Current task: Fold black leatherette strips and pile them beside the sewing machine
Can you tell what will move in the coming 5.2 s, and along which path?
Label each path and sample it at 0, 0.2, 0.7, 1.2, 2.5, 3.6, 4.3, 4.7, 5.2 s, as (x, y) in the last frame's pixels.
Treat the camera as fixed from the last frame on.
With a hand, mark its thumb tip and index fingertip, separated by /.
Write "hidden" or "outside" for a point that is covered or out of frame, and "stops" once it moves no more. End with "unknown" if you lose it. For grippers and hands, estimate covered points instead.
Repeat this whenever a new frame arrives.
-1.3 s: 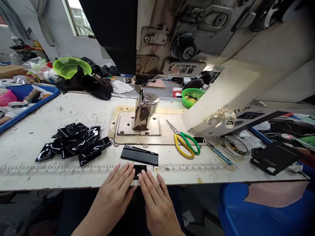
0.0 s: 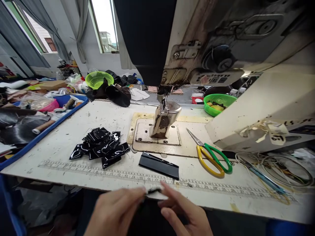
black leatherette strip: (152, 191) (102, 140) hidden hidden hidden hidden hidden hidden hidden
black leatherette strip: (158, 168) (158, 168) (162, 167) (148, 182) (153, 180) (150, 179) (150, 180) (150, 177) (150, 176)
left hand: (134, 192)/(143, 186) (111, 157)/(113, 142) (149, 162)/(148, 160) (142, 178)/(135, 172) (138, 191)/(151, 179) (137, 193)/(148, 180) (142, 195)/(149, 181) (143, 203)/(151, 183) (147, 200)/(151, 182)
right hand: (169, 201)/(167, 179) (181, 192)/(177, 180) (182, 171)/(178, 169) (168, 184)/(173, 177) (166, 192)/(156, 179) (166, 194)/(152, 181) (160, 195)/(150, 180) (155, 200)/(150, 183) (158, 201)/(147, 182)

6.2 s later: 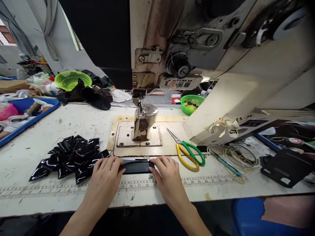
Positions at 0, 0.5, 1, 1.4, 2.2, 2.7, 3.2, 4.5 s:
black leatherette strip: (136, 168) (133, 191) (134, 184) (134, 184) (133, 184) (133, 183) (134, 182) hidden
black leatherette strip: hidden (136, 165) (136, 165) (136, 165) (136, 165) (136, 165) (136, 165) (142, 178)
left hand: (122, 167)/(125, 166) (120, 191)/(119, 176) (122, 194)/(132, 180) (120, 196)/(132, 182) (118, 200)/(130, 184) (129, 204)/(132, 186) (126, 207)/(132, 188) (125, 177)/(130, 172)
right hand: (153, 164)/(150, 161) (153, 186)/(150, 177) (145, 192)/(136, 181) (148, 193)/(136, 183) (149, 192)/(133, 181) (142, 200)/(134, 185) (141, 206)/(134, 187) (156, 175)/(150, 171)

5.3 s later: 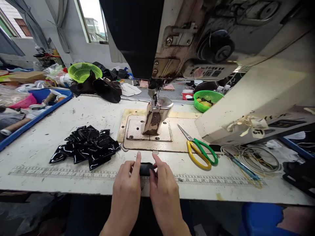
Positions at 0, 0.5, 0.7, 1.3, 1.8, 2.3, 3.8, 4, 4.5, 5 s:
black leatherette strip: (146, 169) (140, 173) (140, 169) (142, 174) (140, 179) stops
left hand: (137, 170)/(141, 156) (129, 187)/(140, 176) (130, 185)/(140, 177) (129, 186)/(142, 174) (128, 187)/(140, 178) (128, 190)/(138, 178) (136, 199)/(141, 180) (138, 207)/(141, 182) (134, 205)/(142, 179) (128, 207)/(140, 177)
right hand: (154, 169)/(150, 159) (156, 188)/(145, 173) (153, 186)/(140, 172) (159, 183)/(144, 171) (155, 185)/(143, 179) (156, 185)/(140, 180) (153, 194)/(140, 182) (149, 199)/(140, 182) (151, 185)/(146, 163) (153, 191)/(142, 178)

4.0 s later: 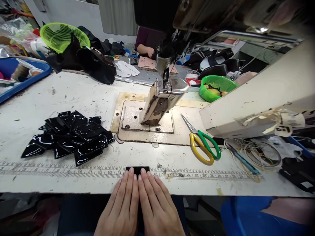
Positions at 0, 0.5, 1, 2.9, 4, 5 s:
black leatherette strip: (138, 172) (139, 175) (139, 178) hidden hidden hidden
bunch of folded glossy black strips: (69, 136) (69, 136) (69, 136) (61, 130) hidden hidden
small handful of folded glossy black strips: hidden hidden hidden hidden (31, 135) (20, 143)
left hand: (134, 204)/(138, 179) (129, 203)/(139, 176) (123, 206)/(138, 176) (49, 103)/(63, 104) unknown
right hand: (148, 200)/(137, 180) (150, 185)/(146, 162) (152, 191)/(140, 178) (72, 140)/(59, 111) unknown

